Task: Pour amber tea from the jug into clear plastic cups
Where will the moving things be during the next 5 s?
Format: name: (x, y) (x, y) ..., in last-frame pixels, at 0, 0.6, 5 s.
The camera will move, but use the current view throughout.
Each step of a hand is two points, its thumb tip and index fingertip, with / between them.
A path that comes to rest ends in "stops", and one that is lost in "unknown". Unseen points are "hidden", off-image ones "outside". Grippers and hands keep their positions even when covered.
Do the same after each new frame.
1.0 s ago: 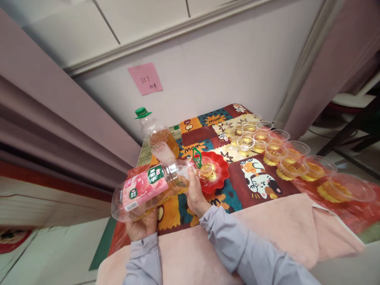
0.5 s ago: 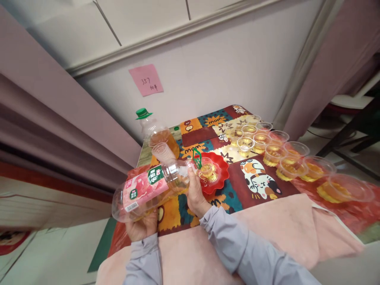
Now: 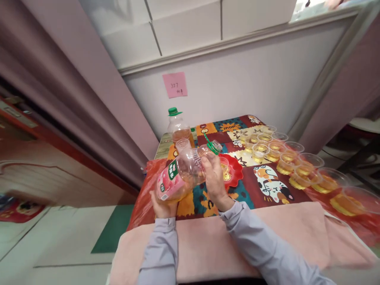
clear jug with pink label and green handle: (183, 174) (178, 172) (175, 179)
right hand: (203, 156)/(203, 154) (184, 164)/(189, 150) (211, 187)/(214, 173)

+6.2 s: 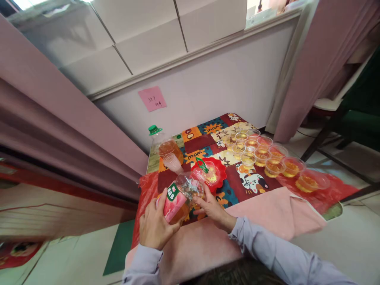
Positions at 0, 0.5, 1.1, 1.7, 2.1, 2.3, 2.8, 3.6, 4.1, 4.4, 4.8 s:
clear jug with pink label and green handle: (182, 196) (179, 193) (178, 191) stops
left hand: (177, 215)/(165, 189) (172, 214)/(163, 185) (170, 213)/(163, 182) (170, 210)/(163, 181) (172, 208)/(162, 181) (173, 207)/(163, 180) (173, 207)/(162, 180) (171, 208)/(161, 180) (171, 208)/(162, 180) (171, 208)/(162, 181) (174, 207)/(161, 182)
right hand: (192, 196)/(198, 180) (189, 193)/(194, 178) (190, 190)/(192, 180) (190, 188)/(192, 179) (189, 188)/(191, 178) (189, 188)/(190, 179) (189, 188)/(191, 180) (188, 187)/(190, 179) (188, 187)/(190, 178) (188, 187)/(190, 178) (189, 187)/(194, 172)

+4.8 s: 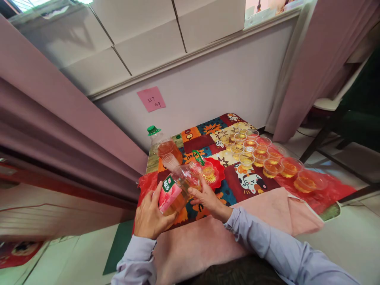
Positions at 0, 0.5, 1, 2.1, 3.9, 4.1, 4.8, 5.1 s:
clear jug with pink label and green handle: (177, 190) (171, 196) (174, 201) (174, 201) (167, 211) (169, 211) (170, 204) (170, 200)
clear plastic cup: (208, 172) (208, 172) (207, 172) (235, 173) hidden hidden (256, 174) (256, 174)
clear plastic cup: hidden hidden hidden hidden (171, 164) (171, 164) (206, 172) (207, 174)
left hand: (173, 207)/(160, 182) (176, 211)/(152, 198) (176, 212)/(152, 203) (181, 213)/(151, 204) (175, 222)/(148, 220) (176, 222)/(147, 220) unknown
right hand: (186, 188)/(192, 172) (181, 204)/(186, 177) (206, 172)/(206, 159) (227, 175)/(235, 154) (172, 166)/(168, 164) (172, 164)/(171, 167) (202, 169)/(203, 171) (206, 174)/(204, 171)

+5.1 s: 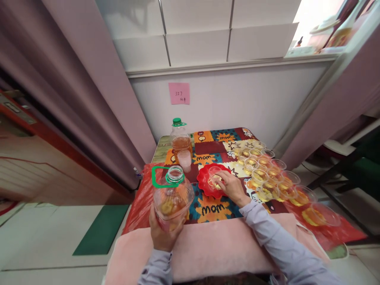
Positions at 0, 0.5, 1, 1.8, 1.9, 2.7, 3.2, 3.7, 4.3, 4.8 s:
clear jug with pink label and green handle: (177, 194) (179, 189) (180, 189) (182, 188) (182, 187) (183, 183) stops
right hand: (217, 178)/(215, 175) (203, 202)/(206, 186) (198, 219)/(199, 200) (205, 223)/(202, 213) stops

